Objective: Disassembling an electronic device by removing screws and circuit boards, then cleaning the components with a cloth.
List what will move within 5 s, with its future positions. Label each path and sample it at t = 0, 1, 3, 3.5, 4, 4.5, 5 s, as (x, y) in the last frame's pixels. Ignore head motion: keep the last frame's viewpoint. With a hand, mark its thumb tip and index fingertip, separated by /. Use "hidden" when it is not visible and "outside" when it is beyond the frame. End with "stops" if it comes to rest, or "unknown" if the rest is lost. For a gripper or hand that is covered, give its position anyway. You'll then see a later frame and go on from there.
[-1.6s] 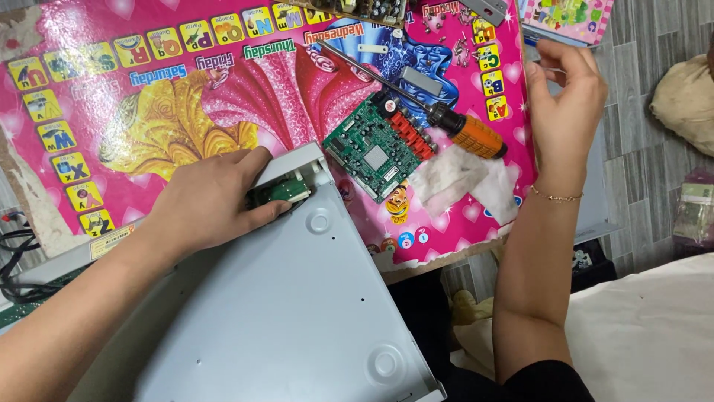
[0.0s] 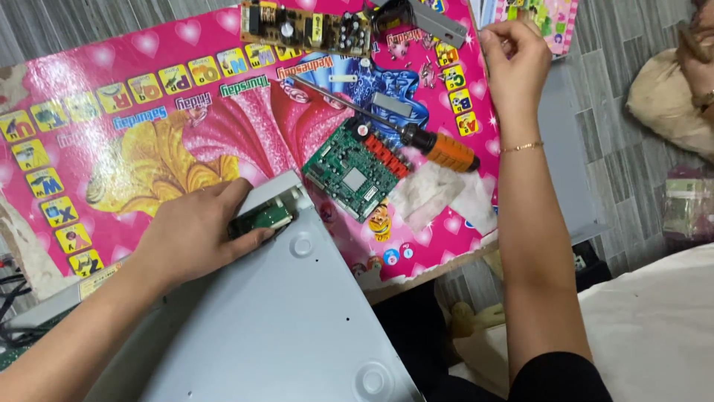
gray metal device chassis: (234, 318) (231, 317) (231, 331) (231, 334) (241, 305) (246, 315) (244, 315)
left hand: (264, 232)/(235, 211) (261, 241)/(230, 221) (263, 248)/(238, 220) (262, 246)/(237, 218) (257, 239)/(230, 212) stops
right hand: (485, 38)/(485, 37) outside unknown

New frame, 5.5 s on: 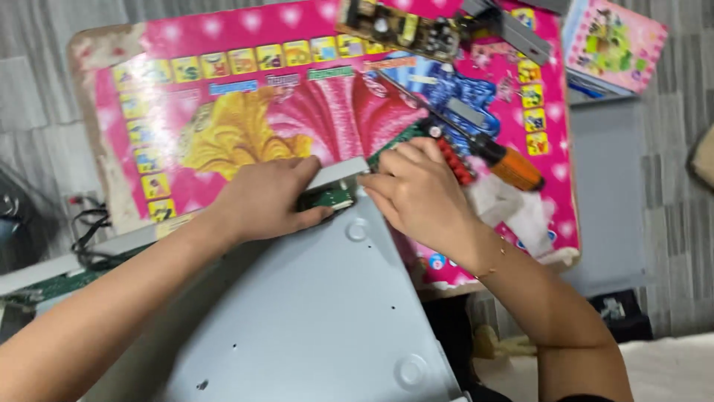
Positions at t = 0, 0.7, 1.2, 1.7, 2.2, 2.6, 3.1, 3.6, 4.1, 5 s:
right hand: (362, 189)/(363, 186) (348, 199)/(349, 194) (343, 198)/(354, 196) (409, 188)/(405, 172) (512, 144)/(513, 125) (503, 149)/(509, 119) (498, 184)/(514, 148) (481, 166)/(494, 134) (355, 204)/(358, 203) (348, 203)/(357, 201)

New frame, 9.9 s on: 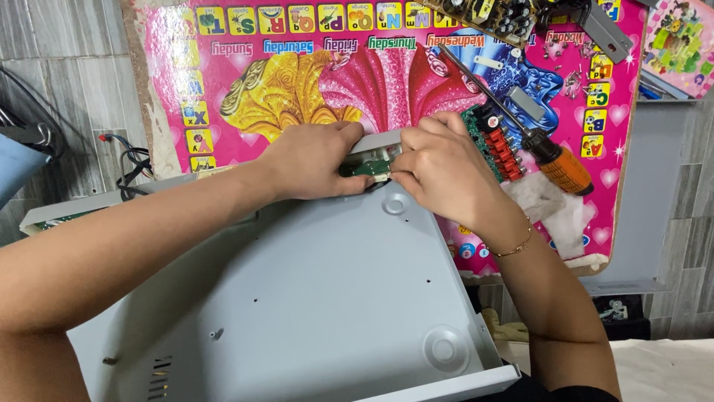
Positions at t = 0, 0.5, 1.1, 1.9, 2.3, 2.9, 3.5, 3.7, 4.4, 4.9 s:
gray metal device chassis: (268, 279) (268, 279) (266, 280) (260, 283) (259, 284) (263, 282) (257, 283) (256, 286) (258, 288) (245, 290)
thin white plastic retaining strip: (377, 179) (376, 177) (370, 179) hidden hidden (321, 129) stops
left hand: (362, 183)/(348, 149) (361, 183)/(346, 150) (354, 188)/(362, 134) (351, 170)/(359, 154) (317, 111)/(302, 108) (354, 181)/(337, 148) (349, 204)/(340, 165) (350, 209)/(340, 172) (355, 213)/(342, 175) (346, 223)/(340, 179)
right hand: (396, 174)/(404, 174) (399, 174)/(405, 169) (391, 174)/(399, 170) (391, 171)/(394, 169) (385, 172)/(389, 169) (384, 170)/(390, 141) (386, 196)/(383, 153) (389, 203)/(384, 160) (391, 214)/(390, 174) (389, 225)/(388, 181)

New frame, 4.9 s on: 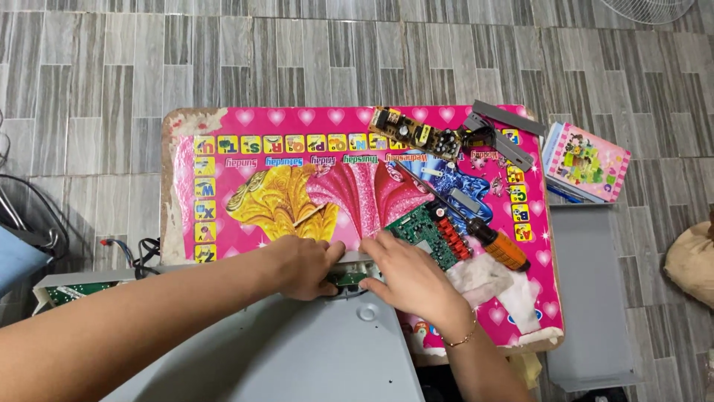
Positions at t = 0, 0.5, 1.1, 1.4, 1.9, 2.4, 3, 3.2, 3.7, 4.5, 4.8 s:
gray metal device chassis: (240, 357) (229, 359) (233, 351) (224, 357) (226, 359) (235, 348) (257, 340) (280, 336) (299, 334) (225, 375) (207, 370)
thin white plastic retaining strip: (310, 214) (310, 214) (310, 214) (310, 214) (310, 214) (325, 208) hidden hidden hidden (331, 275) (329, 267)
left hand: (333, 292)/(327, 257) (315, 288)/(311, 269) (301, 273)/(294, 265) (285, 212)/(286, 199) (275, 216)/(274, 217) (293, 237)/(302, 210) (286, 226)/(284, 225) (279, 225)/(277, 221) (296, 260)/(283, 252) (295, 280)/(288, 270) (314, 270)/(307, 272)
right hand: (368, 288)/(365, 251) (371, 296)/(374, 269) (369, 299)/(372, 269) (367, 300)/(371, 268) (369, 301)/(370, 269) (366, 302)/(366, 267) (369, 298)/(370, 261) (367, 296)/(368, 258) (367, 297)/(371, 261) (365, 288)/(361, 259) (360, 267)/(356, 258)

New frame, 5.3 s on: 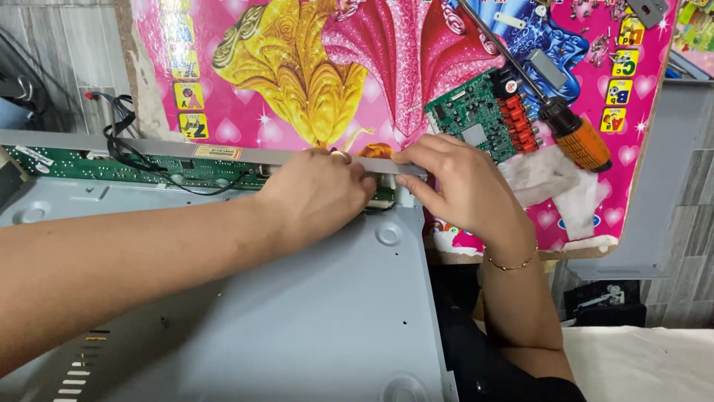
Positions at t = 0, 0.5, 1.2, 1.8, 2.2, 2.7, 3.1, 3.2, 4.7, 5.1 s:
gray metal device chassis: (212, 285) (209, 284) (217, 289) (213, 291) (223, 292) (222, 291) (221, 290) (222, 292) stops
thin white plastic retaining strip: (377, 204) (381, 212) (387, 222) (379, 216) (375, 213) (374, 212) (371, 211) stops
left hand: (346, 186)/(351, 190) (355, 188)/(359, 188) (355, 197)/(362, 197) (356, 195)/(363, 195) (347, 191)/(357, 190) (346, 192)/(358, 194) (346, 192)/(353, 195) (346, 192)/(352, 197) (353, 192)/(356, 155) (352, 207)/(346, 159)
right hand: (403, 182)/(400, 170) (413, 182)/(407, 165) (414, 199)/(408, 184) (411, 194)/(407, 179) (402, 190)/(398, 176) (401, 188)/(396, 175) (399, 186)/(395, 173) (399, 187)/(395, 174) (391, 213)/(386, 163) (396, 218)/(392, 168)

